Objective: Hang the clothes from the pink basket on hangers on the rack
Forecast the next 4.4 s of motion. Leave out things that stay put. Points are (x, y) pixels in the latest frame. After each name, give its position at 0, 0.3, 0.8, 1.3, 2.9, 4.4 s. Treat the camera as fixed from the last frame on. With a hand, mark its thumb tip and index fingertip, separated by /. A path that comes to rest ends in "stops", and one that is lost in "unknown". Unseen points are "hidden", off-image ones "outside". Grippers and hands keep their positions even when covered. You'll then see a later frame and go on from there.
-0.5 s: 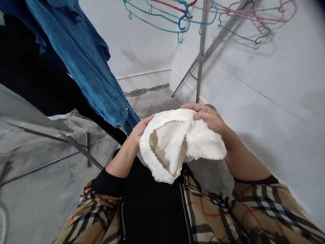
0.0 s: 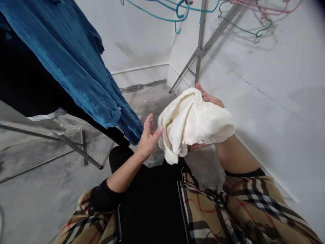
cream lace top: (185, 126) (192, 116) (160, 128) (154, 140) (163, 138) (140, 142)
blue hanger: (157, 9) (157, 9) (157, 9) (157, 9) (157, 9) outside
left hand: (163, 128)/(153, 115) (162, 134)/(160, 123) (132, 94)/(132, 98) (156, 108)/(152, 112) (156, 124)/(157, 124) (134, 112)/(138, 116)

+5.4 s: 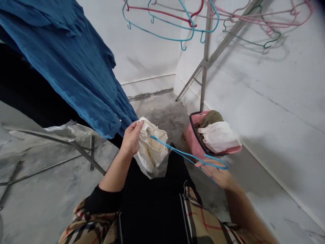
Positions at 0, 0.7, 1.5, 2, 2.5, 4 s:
cream lace top: (151, 149) (160, 155) (156, 153) (157, 152) (157, 151) (161, 107)
blue hanger: hidden (172, 138) (158, 131) (151, 132) (155, 133) outside
left hand: (145, 121)/(145, 121) (161, 140)/(162, 135) (140, 136)/(141, 133) (135, 139)/(136, 136) (136, 140)/(138, 136) (133, 139)/(133, 130)

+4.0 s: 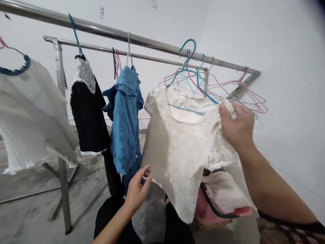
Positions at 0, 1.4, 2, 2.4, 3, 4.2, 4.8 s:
cream lace top: (183, 149) (164, 135) stops
blue hanger: (187, 85) (155, 72) hidden hidden hidden hidden hidden
white textured top: (226, 191) (226, 191) (226, 191) (226, 191) (218, 184) (202, 197) (176, 175)
turquoise hanger: (188, 104) (188, 104) (203, 104) hidden hidden (209, 116) (209, 116)
red hanger: (189, 86) (189, 86) (209, 100) hidden hidden (217, 109) hidden
left hand: (150, 175)/(150, 165) (153, 178)/(154, 171) (164, 179)/(162, 172) (173, 177)/(169, 173) (174, 173)/(169, 172) (191, 178)/(189, 177) (175, 157)/(176, 158)
right hand: (222, 107)/(221, 116) (204, 94)/(199, 84) (220, 109)/(221, 97) (218, 152)/(218, 146) (222, 173)/(222, 174) (210, 152)/(206, 156) (187, 189)/(187, 181)

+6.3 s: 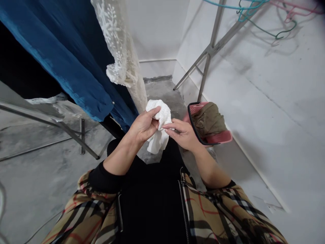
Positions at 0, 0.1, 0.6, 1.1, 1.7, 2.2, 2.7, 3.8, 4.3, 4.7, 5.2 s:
white textured top: (158, 125) (162, 129) (166, 130) (164, 128) (167, 129) (171, 128) (171, 129) (156, 147) (158, 139) (156, 137) (158, 135)
turquoise hanger: (226, 5) (226, 5) (226, 5) (226, 5) (226, 5) (226, 5) (226, 5) outside hidden (212, 62) (201, 139)
left hand: (162, 106)/(161, 105) (165, 107)/(165, 106) (168, 125)/(160, 118) (151, 127)/(157, 123) (142, 120)/(142, 117) (153, 120)/(151, 119) (150, 118)/(151, 117) (166, 124)/(166, 128) (162, 120)/(160, 127) (160, 117)/(158, 121) (157, 111)/(154, 115)
right hand: (166, 131)/(161, 130) (168, 125)/(164, 122) (168, 117)/(167, 105) (174, 112)/(172, 111) (197, 107)/(195, 107) (200, 111)/(200, 110) (204, 114)/(202, 112) outside outside unknown

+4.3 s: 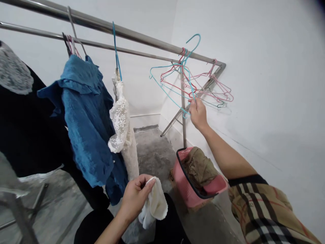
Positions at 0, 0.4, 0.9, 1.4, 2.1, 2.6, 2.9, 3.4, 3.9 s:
white textured top: (154, 203) (147, 203) (144, 201) (151, 203) (141, 205) (147, 196) (147, 192) (167, 192) (197, 160)
turquoise hanger: (175, 81) (183, 131) (194, 195) (177, 187) (173, 174) (156, 169) (160, 173) (162, 164) (182, 106)
left hand: (156, 178)/(155, 186) (154, 174)/(152, 179) (151, 169)/(148, 172) (165, 183)/(163, 181) (153, 176)/(155, 170) (136, 178)/(137, 172) (136, 179)/(138, 174) (142, 171)/(142, 168) (138, 176)/(139, 167)

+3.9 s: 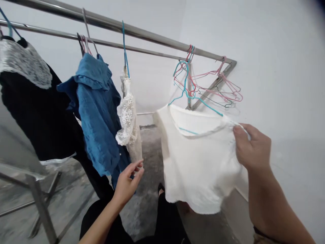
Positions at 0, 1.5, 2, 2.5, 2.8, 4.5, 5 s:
white textured top: (201, 159) (147, 109) stops
turquoise hanger: (187, 103) hidden hidden hidden hidden (150, 77) (150, 77)
khaki garment: hidden hidden hidden hidden (202, 155) (154, 205) (174, 186)
left hand: (142, 169)/(143, 161) (164, 172)/(162, 170) (168, 168)/(164, 169) (166, 167)/(163, 169) (167, 168)/(164, 169) (165, 167)/(162, 170) (164, 197)/(159, 187)

